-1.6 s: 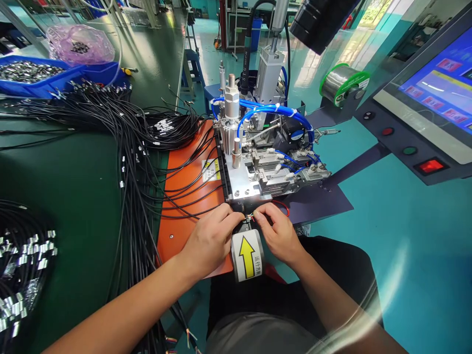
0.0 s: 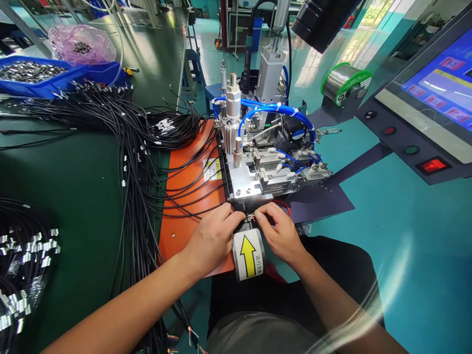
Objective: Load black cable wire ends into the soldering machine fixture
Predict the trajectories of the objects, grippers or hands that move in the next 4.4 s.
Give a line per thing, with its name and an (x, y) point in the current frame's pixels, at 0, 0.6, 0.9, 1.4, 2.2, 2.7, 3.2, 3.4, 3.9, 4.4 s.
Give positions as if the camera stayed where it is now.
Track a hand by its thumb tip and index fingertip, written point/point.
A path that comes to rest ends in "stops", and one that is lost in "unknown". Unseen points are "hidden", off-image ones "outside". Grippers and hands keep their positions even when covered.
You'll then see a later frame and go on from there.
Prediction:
left hand: (236, 223)/(244, 223) (236, 223)/(244, 223) (238, 223)/(244, 222) (237, 225)/(244, 222) (240, 228)/(251, 217) (239, 228)/(251, 217) (238, 228)/(252, 216) (238, 228)/(252, 217) (237, 225)/(246, 223) (230, 226)/(237, 229)

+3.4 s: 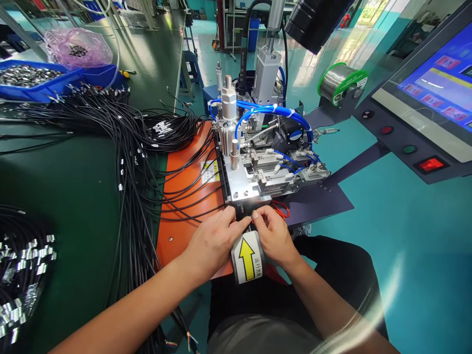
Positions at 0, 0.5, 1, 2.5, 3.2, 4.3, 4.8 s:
black cable with stripped wire ends: (251, 218) (248, 220) (244, 221) (241, 222) (205, 208) stops
black cable with stripped wire ends: hidden hidden hidden hidden (177, 323) (253, 228) (252, 225)
left hand: (237, 230)/(251, 219) (235, 228)/(245, 225) (228, 228)/(236, 232) (223, 229)/(227, 233) (205, 256)/(228, 226) (248, 234)/(250, 232) (247, 230)/(247, 234)
right hand: (255, 212)/(254, 221) (253, 221)/(254, 232) (257, 219)/(258, 228) (253, 212)/(253, 223) (171, 348)/(167, 334) (266, 236)/(266, 229) (272, 233)/(266, 225)

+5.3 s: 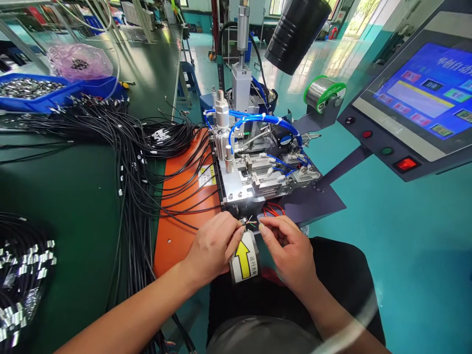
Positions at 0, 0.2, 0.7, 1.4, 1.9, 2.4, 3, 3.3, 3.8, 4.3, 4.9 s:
right hand: (264, 229)/(259, 224) (261, 231)/(256, 224) (261, 235)/(254, 228) (262, 227)/(256, 224) (263, 227)/(257, 220) (265, 235)/(255, 224) (262, 234)/(253, 222) (261, 231)/(253, 220) (258, 242)/(253, 221) stops

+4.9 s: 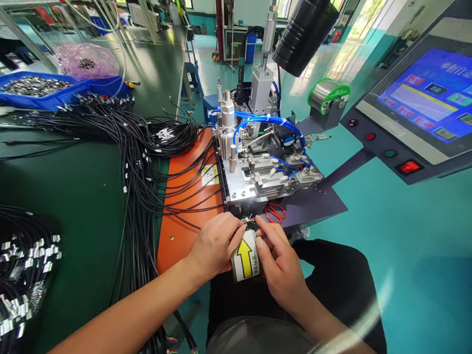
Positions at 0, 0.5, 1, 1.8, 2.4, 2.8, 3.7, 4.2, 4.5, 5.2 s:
right hand: (261, 241)/(256, 219) (260, 242)/(256, 219) (260, 240)/(256, 220) (261, 228)/(260, 218) (257, 228)/(254, 227) (254, 230)/(250, 230) (259, 222)/(254, 222) (255, 227)/(260, 234) (264, 224)/(258, 226) (257, 226)/(255, 230)

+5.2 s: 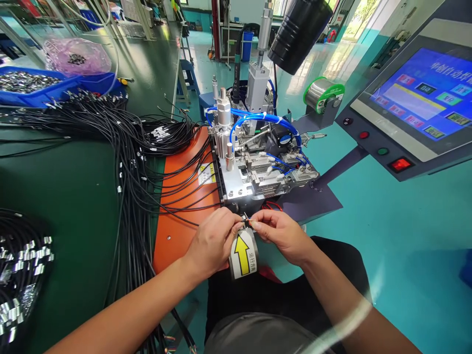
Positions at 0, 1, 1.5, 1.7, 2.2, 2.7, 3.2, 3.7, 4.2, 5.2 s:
right hand: (254, 224)/(252, 228) (261, 215)/(254, 224) (261, 215)/(254, 223) (260, 216)/(253, 222) (254, 216)/(255, 222) (253, 215)/(254, 224) (258, 215)/(254, 219) (259, 221)/(252, 218) (254, 223)/(249, 226) (254, 217)/(252, 221)

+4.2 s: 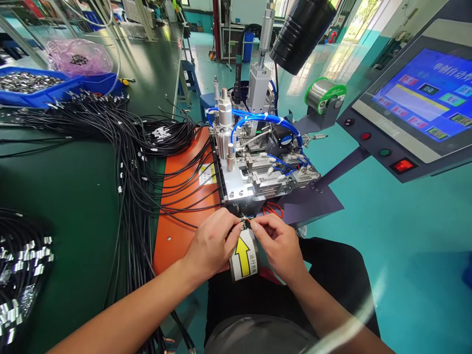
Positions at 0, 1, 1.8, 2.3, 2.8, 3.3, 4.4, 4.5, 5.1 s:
left hand: (240, 226)/(239, 231) (240, 227)/(239, 231) (240, 228)/(240, 232) (240, 227)/(241, 228) (229, 226)/(241, 220) stops
right hand: (254, 224)/(250, 227) (255, 218)/(252, 223) stops

